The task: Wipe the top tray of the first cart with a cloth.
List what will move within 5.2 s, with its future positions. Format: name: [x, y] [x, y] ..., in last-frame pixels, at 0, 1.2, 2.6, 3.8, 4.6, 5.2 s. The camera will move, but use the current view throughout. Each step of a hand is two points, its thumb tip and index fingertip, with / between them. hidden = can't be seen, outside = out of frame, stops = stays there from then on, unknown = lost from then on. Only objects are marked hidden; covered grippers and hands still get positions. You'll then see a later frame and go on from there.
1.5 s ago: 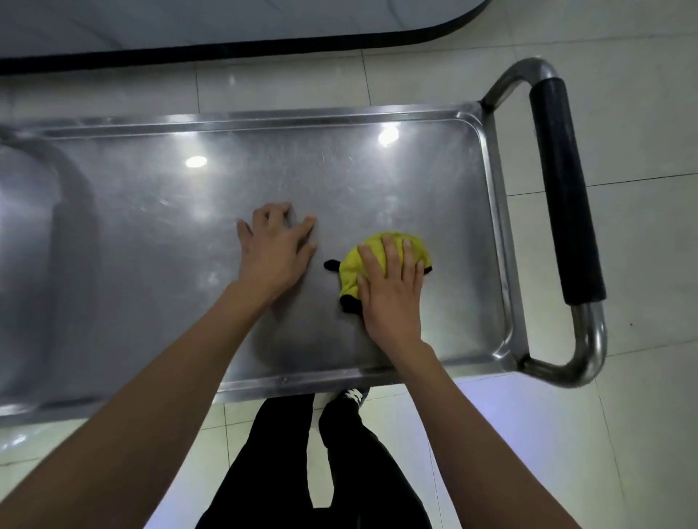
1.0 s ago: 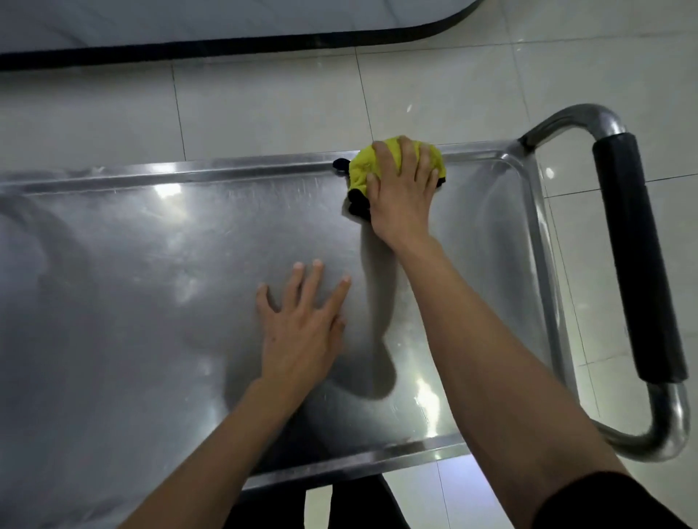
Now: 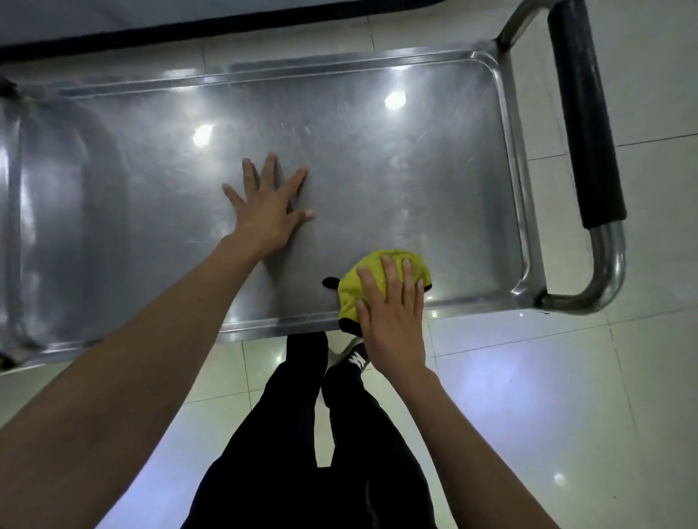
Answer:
yellow cloth with black trim: [382, 286] [311, 79] [315, 293] [243, 116] [234, 302] [184, 116]
left hand: [310, 210]/[300, 169] [259, 204]/[258, 166] [231, 215]/[222, 177] [201, 219]/[192, 175] [159, 215]/[141, 183] [140, 228]/[133, 199]
right hand: [365, 300]/[367, 269] [291, 85]/[300, 58] [299, 305]/[298, 273] [226, 123]/[233, 98] [224, 318]/[215, 284] [171, 124]/[172, 93]

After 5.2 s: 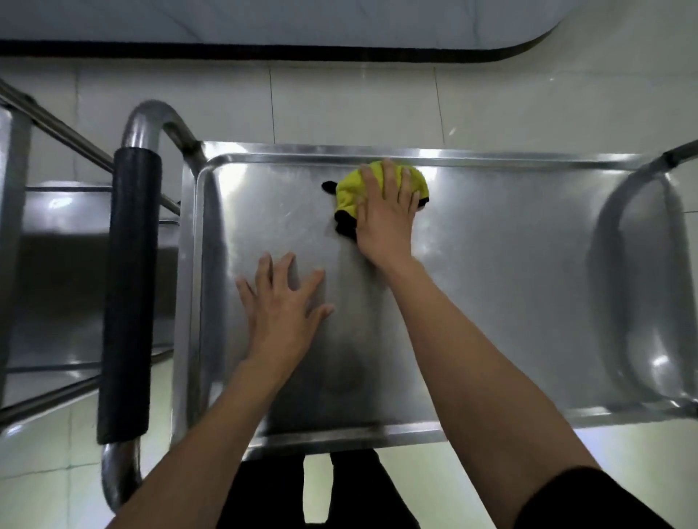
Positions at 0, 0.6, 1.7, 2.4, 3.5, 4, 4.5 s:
yellow cloth with black trim: [380, 194] [377, 224] [341, 335] [313, 174] [295, 402] [286, 281] [272, 170]
left hand: [327, 307]/[317, 273] [325, 299]/[316, 267] [286, 364]/[282, 327] [287, 362]/[280, 323] [248, 481]/[233, 442] [285, 382]/[277, 363] [308, 365]/[288, 339]
right hand: [367, 201]/[369, 169] [364, 232]/[363, 202] [330, 351]/[320, 321] [294, 185]/[291, 159] [291, 427]/[273, 402] [280, 296]/[262, 276] [266, 181]/[247, 161]

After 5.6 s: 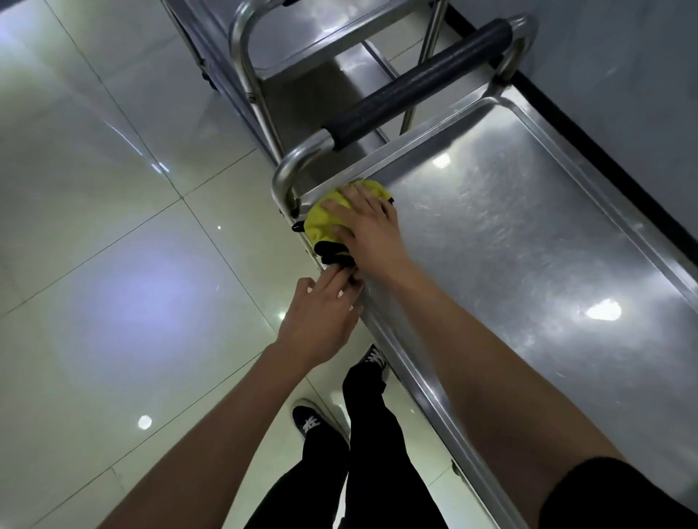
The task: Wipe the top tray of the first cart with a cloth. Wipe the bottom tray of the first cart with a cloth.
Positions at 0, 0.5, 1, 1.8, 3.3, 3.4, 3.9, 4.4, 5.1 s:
yellow cloth with black trim: [346, 216] [445, 150] [499, 131] [440, 318] [339, 348] [351, 336] [373, 303] [383, 298] [381, 291]
left hand: [354, 303]/[353, 284] [405, 255]/[403, 240] [424, 247]/[425, 223] [380, 274]/[391, 254] [298, 304]/[311, 295] [312, 298]/[326, 289] [338, 290]/[340, 288] [347, 286]/[348, 283] [328, 273]/[337, 265]
right hand: [336, 223]/[326, 204] [435, 153]/[434, 131] [481, 134]/[493, 111] [412, 311]/[446, 298] [334, 351]/[351, 334] [346, 341]/[362, 324] [370, 308]/[380, 290] [375, 297]/[392, 287] [375, 291]/[392, 282]

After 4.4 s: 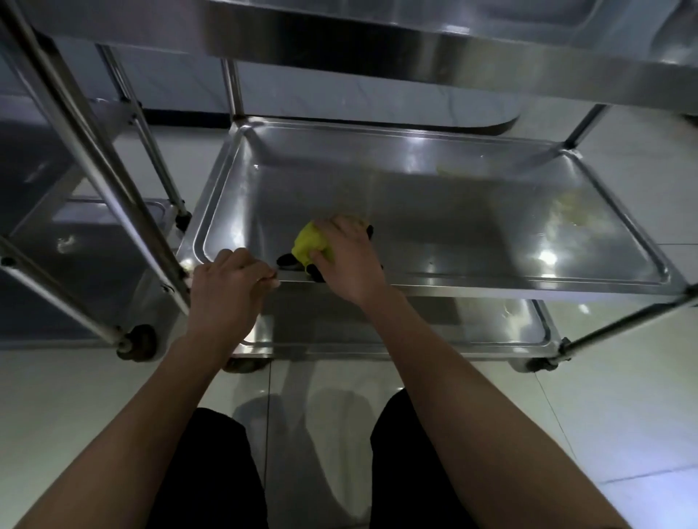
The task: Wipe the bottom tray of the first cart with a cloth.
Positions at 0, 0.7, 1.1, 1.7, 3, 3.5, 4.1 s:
yellow cloth with black trim: [325, 247] [313, 243] [250, 237] [268, 239] [415, 246] [299, 227] [238, 222]
left hand: [270, 280]/[267, 277] [226, 296]/[226, 273] [219, 306]/[219, 277] [222, 306]/[213, 280] [293, 264]/[286, 264] [251, 274]/[248, 267] [255, 300]/[231, 284]
right hand: [315, 252]/[319, 225] [307, 247]/[312, 222] [239, 244]/[233, 220] [263, 250]/[261, 224] [410, 247]/[412, 222] [294, 231]/[288, 204] [232, 225]/[220, 206]

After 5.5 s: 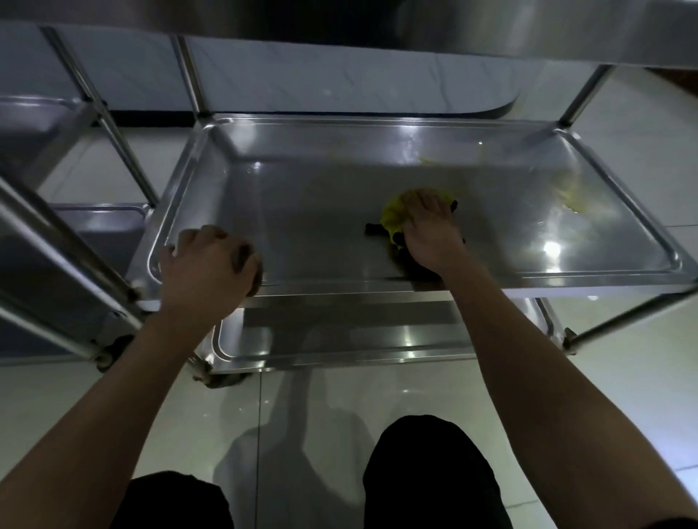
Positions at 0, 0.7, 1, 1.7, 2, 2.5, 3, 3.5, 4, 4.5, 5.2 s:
yellow cloth with black trim: [416, 218] [200, 201] [210, 200] [430, 196] [440, 219] [436, 249] [434, 247] [508, 240] [541, 239] [649, 238] [500, 218]
left hand: [255, 255]/[245, 258] [232, 273]/[227, 252] [231, 276]/[226, 256] [371, 258]/[344, 241] [403, 282]/[367, 246] [399, 303]/[375, 248] [394, 300]/[370, 242] [476, 271]/[430, 258] [492, 265]/[480, 256] [495, 258]/[480, 246] [484, 265]/[440, 253]
right hand: [406, 221]/[408, 194] [188, 208]/[180, 190] [203, 205]/[192, 186] [423, 200]/[420, 181] [435, 224]/[431, 200] [433, 257]/[430, 224] [428, 255]/[420, 223] [507, 246]/[496, 216] [541, 246]/[528, 218] [647, 244]/[635, 220] [494, 225]/[486, 199]

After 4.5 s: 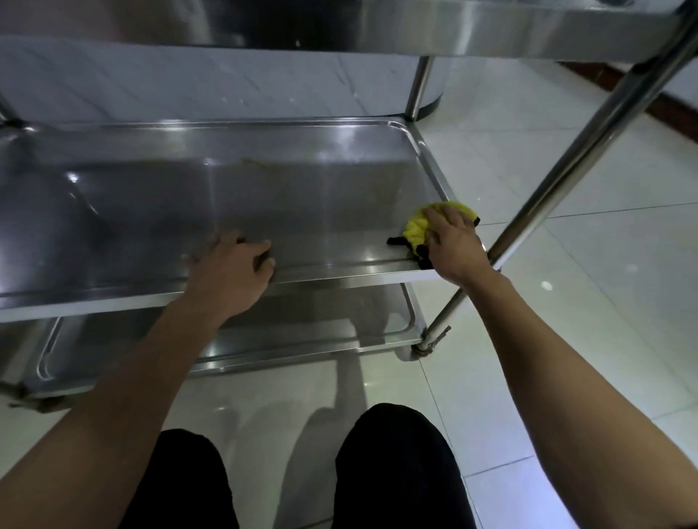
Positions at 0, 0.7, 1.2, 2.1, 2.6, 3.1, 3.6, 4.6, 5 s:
yellow cloth with black trim: [438, 229] [293, 216] [260, 215] [429, 213] [287, 201] [224, 201] [366, 195] [311, 184] [246, 187]
left hand: [270, 257]/[267, 246] [245, 265]/[220, 255] [239, 268]/[213, 254] [286, 246]/[278, 239] [222, 262]/[217, 247] [216, 274]/[210, 253] [309, 246]/[304, 250] [241, 258]/[233, 243] [237, 255]/[232, 240]
right hand: [433, 234]/[428, 212] [283, 224]/[280, 198] [256, 219]/[247, 197] [421, 215]/[416, 194] [278, 202]/[271, 185] [219, 204]/[209, 184] [358, 195]/[354, 178] [302, 188]/[296, 170] [240, 193]/[232, 174]

